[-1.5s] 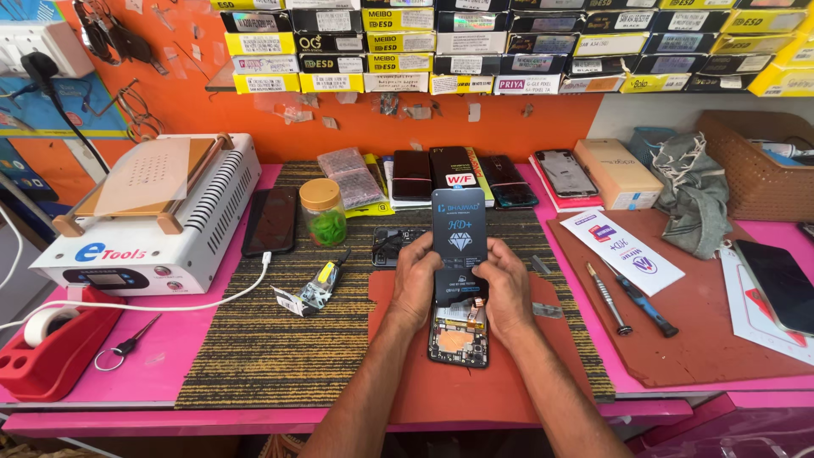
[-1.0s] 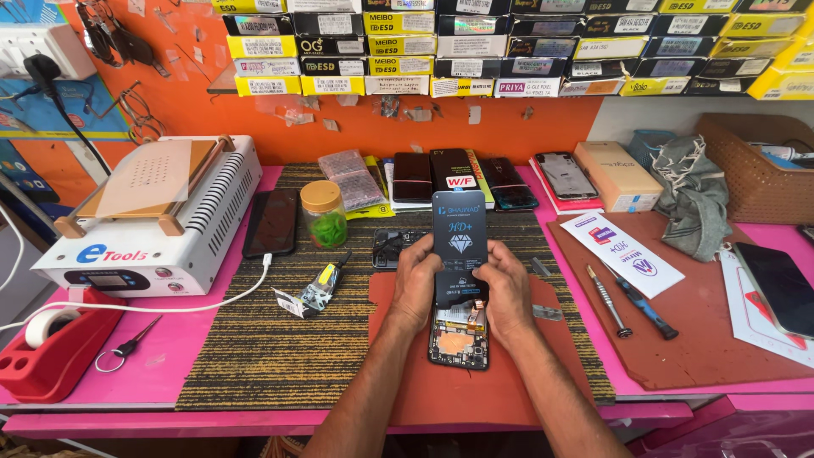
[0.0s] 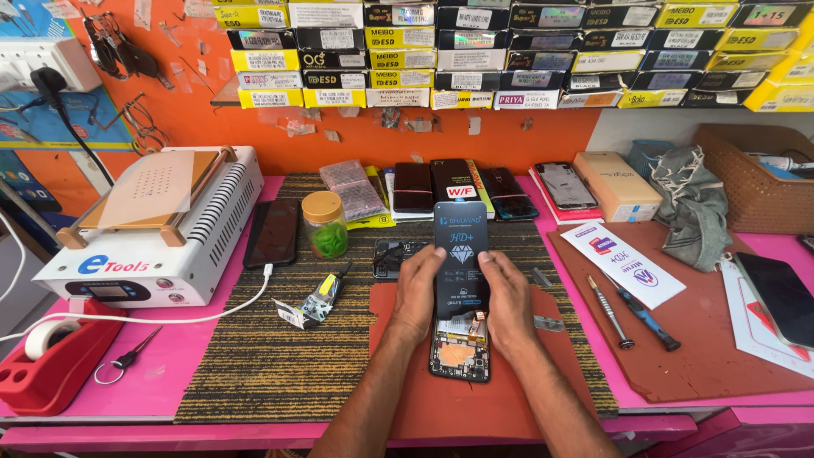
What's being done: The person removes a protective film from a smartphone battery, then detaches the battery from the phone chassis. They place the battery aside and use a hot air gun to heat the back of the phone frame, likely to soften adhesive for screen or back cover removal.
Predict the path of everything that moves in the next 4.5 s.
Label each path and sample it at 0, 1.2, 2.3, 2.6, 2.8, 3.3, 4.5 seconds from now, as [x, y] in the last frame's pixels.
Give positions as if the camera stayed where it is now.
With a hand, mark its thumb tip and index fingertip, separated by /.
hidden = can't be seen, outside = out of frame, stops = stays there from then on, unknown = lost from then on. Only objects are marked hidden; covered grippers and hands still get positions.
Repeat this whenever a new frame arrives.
left hand: [441, 250]/[456, 261] [449, 269]/[463, 256] [448, 254]/[464, 255] [454, 264]/[469, 259] [442, 249]/[463, 255] [455, 276]/[467, 260] [448, 279]/[466, 264]
right hand: [483, 257]/[473, 255] [488, 261]/[478, 253] [478, 275]/[469, 256] [494, 254]/[481, 252] [480, 271]/[471, 256] [491, 266]/[479, 260] [482, 284]/[473, 258]

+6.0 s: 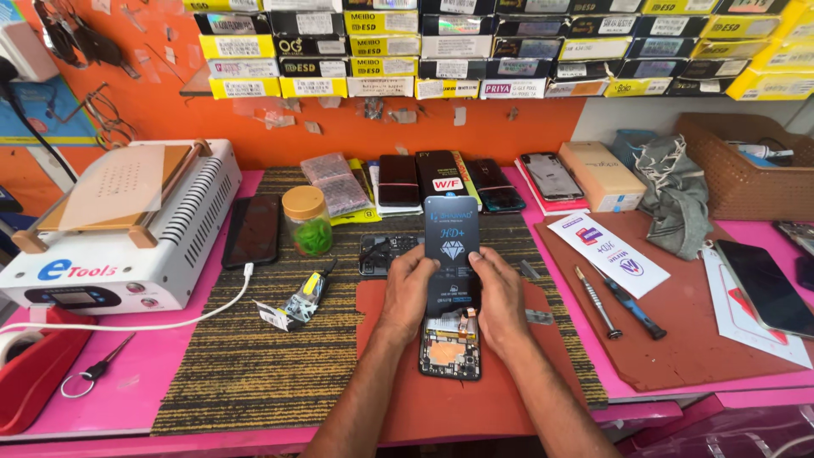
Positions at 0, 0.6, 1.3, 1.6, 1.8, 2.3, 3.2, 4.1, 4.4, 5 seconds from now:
right hand: [474, 258]/[463, 250] [474, 260]/[461, 251] [472, 265]/[460, 252] [472, 268]/[459, 252] [472, 269]/[460, 252] [472, 268]/[459, 253] [469, 271]/[458, 254] [468, 301]/[454, 243] stops

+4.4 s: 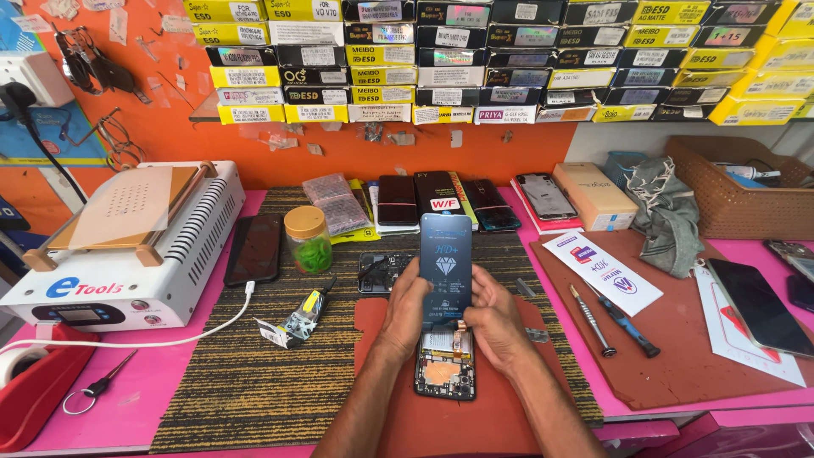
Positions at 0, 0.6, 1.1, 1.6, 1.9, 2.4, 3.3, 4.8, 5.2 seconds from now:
left hand: [427, 282]/[445, 260] [429, 282]/[439, 264] [427, 287]/[440, 265] [437, 305]/[444, 266] [435, 308]/[445, 263] [441, 322]/[448, 262] [432, 300]/[451, 270] [435, 295]/[450, 276] [436, 306]/[451, 272]
right hand: [463, 319]/[451, 261] [463, 324]/[452, 261] [463, 324]/[452, 259] [457, 312]/[453, 261] [466, 285]/[456, 263] [466, 309]/[456, 260] [460, 302]/[453, 262] [457, 297]/[452, 272] [464, 297]/[454, 268]

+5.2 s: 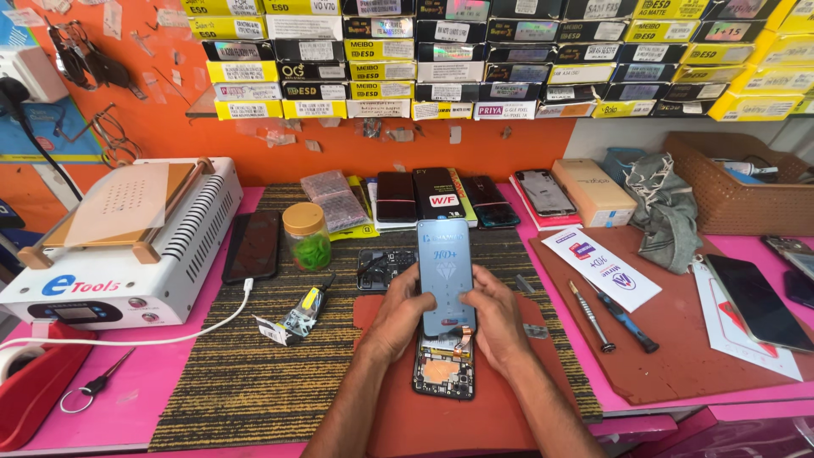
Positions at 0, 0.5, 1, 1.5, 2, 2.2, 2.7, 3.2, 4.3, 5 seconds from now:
left hand: [434, 303]/[450, 269] [436, 303]/[451, 273] [438, 305]/[448, 268] [436, 294]/[449, 269] [436, 296]/[449, 272] [436, 297]/[450, 274] [438, 289]/[451, 273] [436, 285]/[450, 271] [434, 297]/[450, 276] [437, 309]/[450, 269]

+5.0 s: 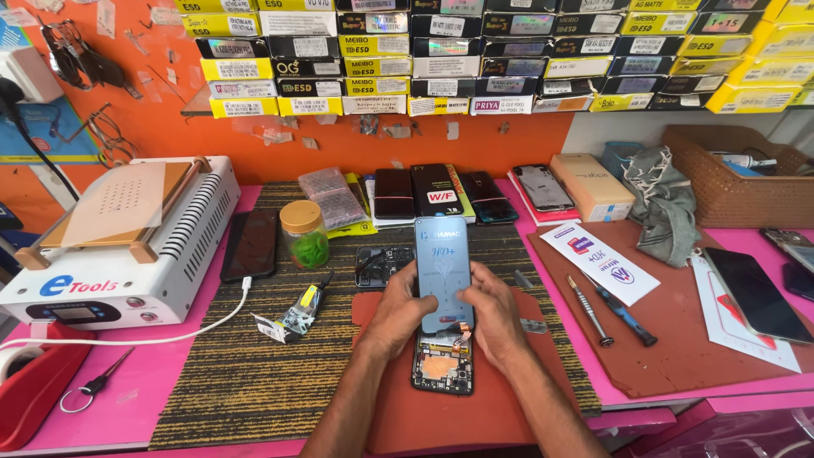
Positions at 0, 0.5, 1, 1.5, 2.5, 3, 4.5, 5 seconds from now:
left hand: [434, 306]/[447, 265] [437, 311]/[447, 264] [429, 309]/[444, 259] [426, 306]/[444, 262] [426, 304]/[432, 249] [426, 303]/[427, 248] [427, 284]/[444, 257] [426, 283]/[442, 255]
right hand: [460, 292]/[450, 264] [460, 298]/[449, 260] [456, 304]/[447, 260] [451, 304]/[445, 262] [460, 323]/[449, 256] [458, 325]/[451, 255] [449, 275]/[446, 269] [454, 260]/[447, 274]

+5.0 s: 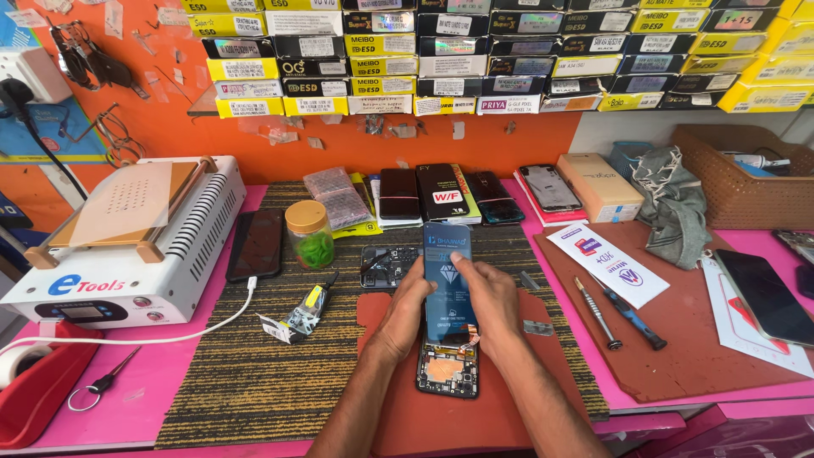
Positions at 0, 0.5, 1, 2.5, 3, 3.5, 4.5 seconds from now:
replacement phone screen with printed film: [449, 282] [451, 286] [453, 287] [495, 304] stops
open phone chassis with battery: [448, 361] [448, 361] [448, 361] [430, 345] stops
left hand: [431, 285]/[448, 256] [432, 285]/[452, 259] [431, 287]/[454, 268] [401, 359]/[401, 327] [392, 330]/[388, 329] [397, 331]/[393, 322] [397, 345]/[392, 347]
right hand: [459, 261]/[452, 275] [468, 260]/[455, 271] [482, 259]/[466, 276] [510, 300]/[518, 285] stops

